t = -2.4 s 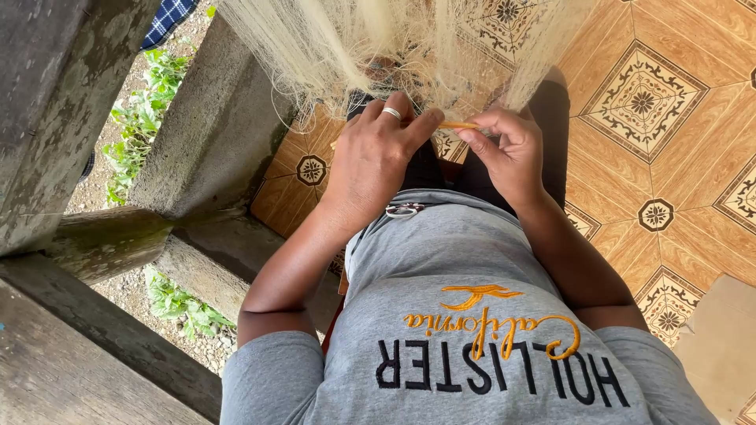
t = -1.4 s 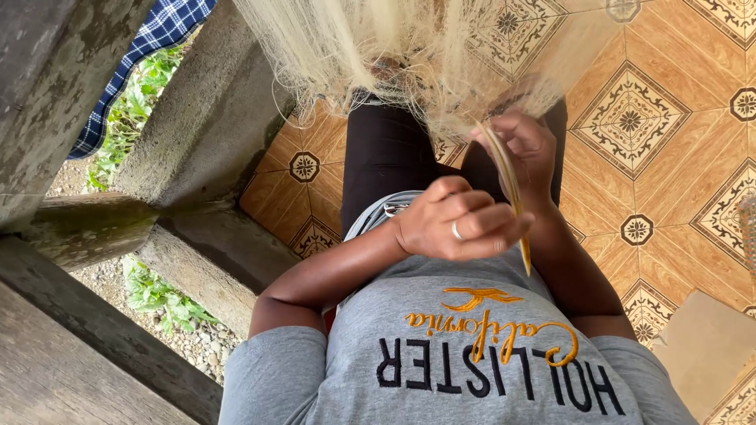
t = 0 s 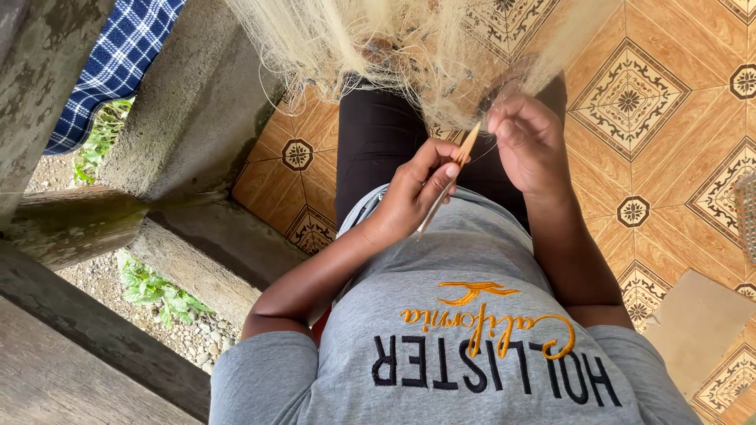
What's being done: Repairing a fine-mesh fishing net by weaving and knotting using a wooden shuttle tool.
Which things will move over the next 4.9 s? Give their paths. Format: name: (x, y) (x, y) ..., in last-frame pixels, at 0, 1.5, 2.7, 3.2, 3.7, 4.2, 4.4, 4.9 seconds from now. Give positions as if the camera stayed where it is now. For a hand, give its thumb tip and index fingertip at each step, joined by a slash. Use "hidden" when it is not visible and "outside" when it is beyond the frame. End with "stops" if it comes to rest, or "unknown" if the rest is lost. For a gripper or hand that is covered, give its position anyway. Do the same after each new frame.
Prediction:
wooden netting shuttle: (451, 177) (438, 166) (447, 140) (415, 131) (461, 212) (441, 160) (450, 155) (459, 156)
left hand: (454, 165)/(462, 159) (440, 168)/(437, 154) (440, 146)/(442, 121) (407, 137)/(419, 128) (455, 210)/(465, 204) (433, 167)/(438, 157) (445, 159)/(448, 147) (453, 160)/(459, 150)
right hand: (499, 122)/(494, 129) (484, 124)/(483, 124) (492, 121)/(485, 122) (499, 114)/(491, 119) (491, 114)/(485, 118) (507, 119)/(498, 127) (500, 123)/(491, 131) (485, 135)/(478, 138)

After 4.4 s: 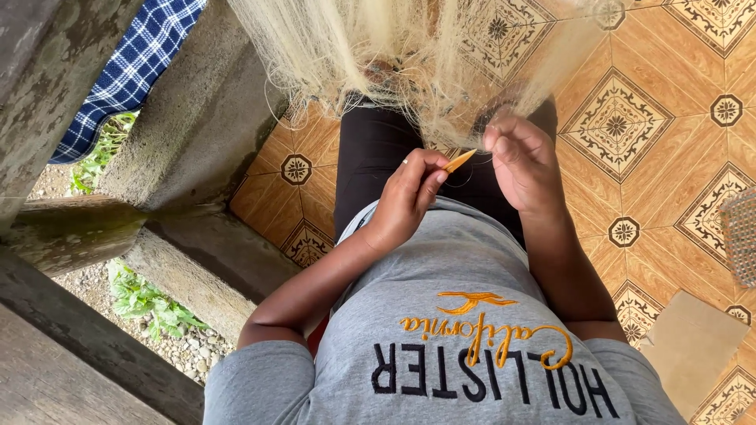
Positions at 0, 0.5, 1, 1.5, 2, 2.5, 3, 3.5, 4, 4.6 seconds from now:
wooden netting shuttle: (449, 169) (458, 169) (468, 213) (455, 206) (417, 187) (418, 174) (400, 184) (398, 167) (417, 163) (437, 169)
left hand: (444, 173)/(446, 161) (452, 173)/(458, 164) (462, 210)/(472, 200) (462, 219)/(483, 209) (415, 190)/(438, 188) (441, 177)/(441, 167) (416, 180)/(430, 190) (411, 166)/(427, 170) (434, 164)/(444, 157) (450, 174)/(458, 174)
right hand: (496, 139)/(488, 146) (483, 150)/(475, 153) (482, 147)/(475, 149) (481, 137)/(476, 137) (483, 129)/(477, 129) (479, 134)/(473, 132) (484, 134)/(470, 135) (482, 137)/(470, 141) (475, 145)/(466, 144) (460, 167)/(461, 155)

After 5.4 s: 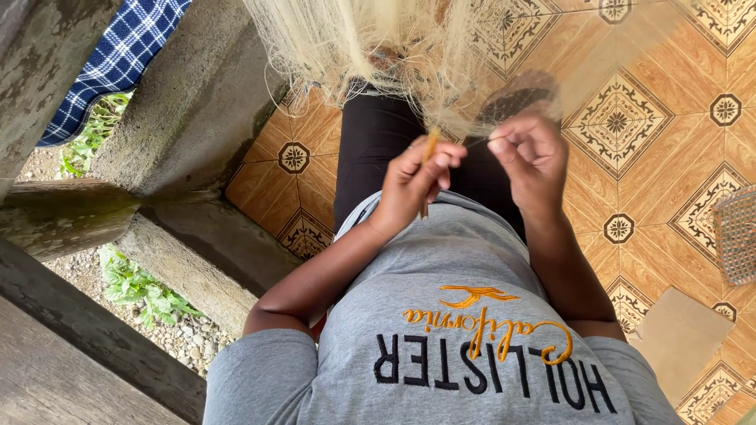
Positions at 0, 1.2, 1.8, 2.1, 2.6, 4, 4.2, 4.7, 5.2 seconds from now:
wooden netting shuttle: (426, 163) (414, 113) (380, 139) (378, 135) (384, 136) (379, 136) (381, 136) (379, 130) (386, 121)
cream fine-mesh fishing net: (410, 53) (426, 27) (414, 34) (406, 31) (405, 14) (395, 38) (393, 36) (400, 31) (386, 37)
left hand: (442, 152)/(459, 152) (431, 105)/(434, 105) (385, 120)/(388, 123) (381, 115)/(386, 115) (391, 119)/(396, 119) (386, 117)/(390, 118) (389, 117)/(392, 117) (386, 110)/(389, 108) (391, 94)/(395, 95)
right hand: (489, 139)/(492, 133) (532, 125)/(529, 112) (504, 116)/(497, 120) (500, 112)/(483, 122) (482, 105)/(491, 98) (507, 126)/(543, 118) (500, 112)/(568, 73) (542, 91)/(569, 54) (520, 121)/(574, 97)

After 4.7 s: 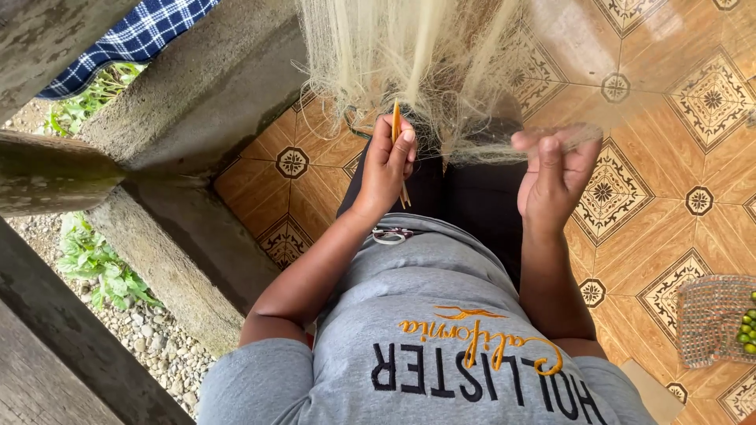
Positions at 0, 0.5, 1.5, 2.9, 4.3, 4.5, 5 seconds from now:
wooden netting shuttle: (397, 148) (403, 141) (407, 148) (423, 166) (439, 198) (437, 190) (444, 183)
left hand: (406, 131)/(409, 130) (412, 118)/(416, 119) (419, 142)/(421, 142) (436, 157)/(437, 156) (446, 200)/(451, 196) (444, 194)/(446, 189) (450, 187)/(450, 182)
right hand: (546, 139)/(574, 113) (528, 162)/(579, 148) (497, 146)/(487, 111) (467, 144)/(491, 125) (497, 143)/(504, 133) (496, 144)/(502, 134) (488, 146)/(493, 145)

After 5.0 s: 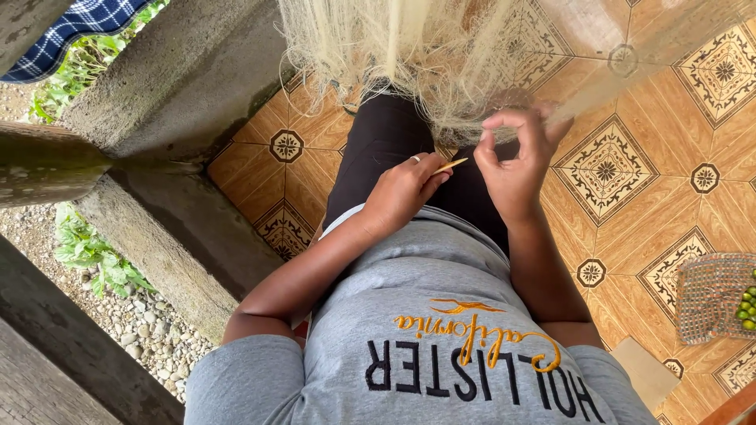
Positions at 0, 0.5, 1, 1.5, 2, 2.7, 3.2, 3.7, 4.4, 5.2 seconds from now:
wooden netting shuttle: (439, 171) (442, 174) (444, 118) (426, 120) (398, 133) (407, 144) (414, 151) (417, 156) (412, 150) (410, 141)
left hand: (445, 176)/(445, 171) (452, 177)/(451, 170) (465, 115)/(473, 87) (459, 118)/(458, 118) (421, 122)/(425, 130) (417, 122)/(420, 129) (423, 130)/(428, 137) (427, 135)/(431, 142) (423, 129)/(427, 135) (421, 116)/(427, 121)
right hand: (486, 132)/(490, 131) (508, 117)/(517, 105) (517, 120)/(526, 110) (504, 122)/(510, 114) (484, 119)/(498, 115) (477, 122)/(498, 113) (461, 130)/(494, 110) (476, 130)/(492, 107) (497, 129)/(496, 122) (488, 129)/(488, 134)

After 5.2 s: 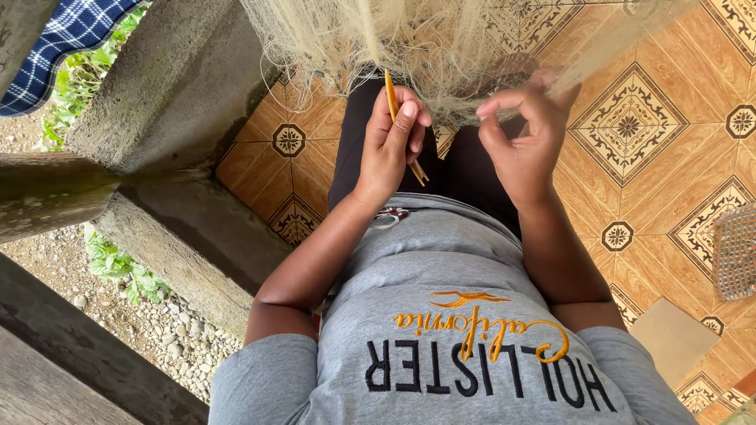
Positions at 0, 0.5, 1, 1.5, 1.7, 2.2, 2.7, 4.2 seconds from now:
wooden netting shuttle: (400, 130) (398, 155) (421, 157) (405, 139) (400, 137) (402, 136) (418, 138) (497, 169)
cream fine-mesh fishing net: (404, 47) (403, 49) (398, 52) (399, 50) (397, 53) (401, 54) (408, 44) (411, 30)
left hand: (408, 102)/(416, 107) (418, 147)/(430, 132) (433, 159)/(444, 148) (441, 131)/(453, 119) (438, 119)/(454, 115) (443, 123)/(454, 124) (462, 132)/(456, 125) (509, 197)/(508, 218)
right hand: (483, 106)/(482, 112) (492, 101)/(490, 106) (494, 113)/(494, 108) (506, 101)/(499, 114) (496, 110)/(500, 115) (493, 106)/(487, 126) (480, 115)/(484, 131) (470, 110)/(482, 127)

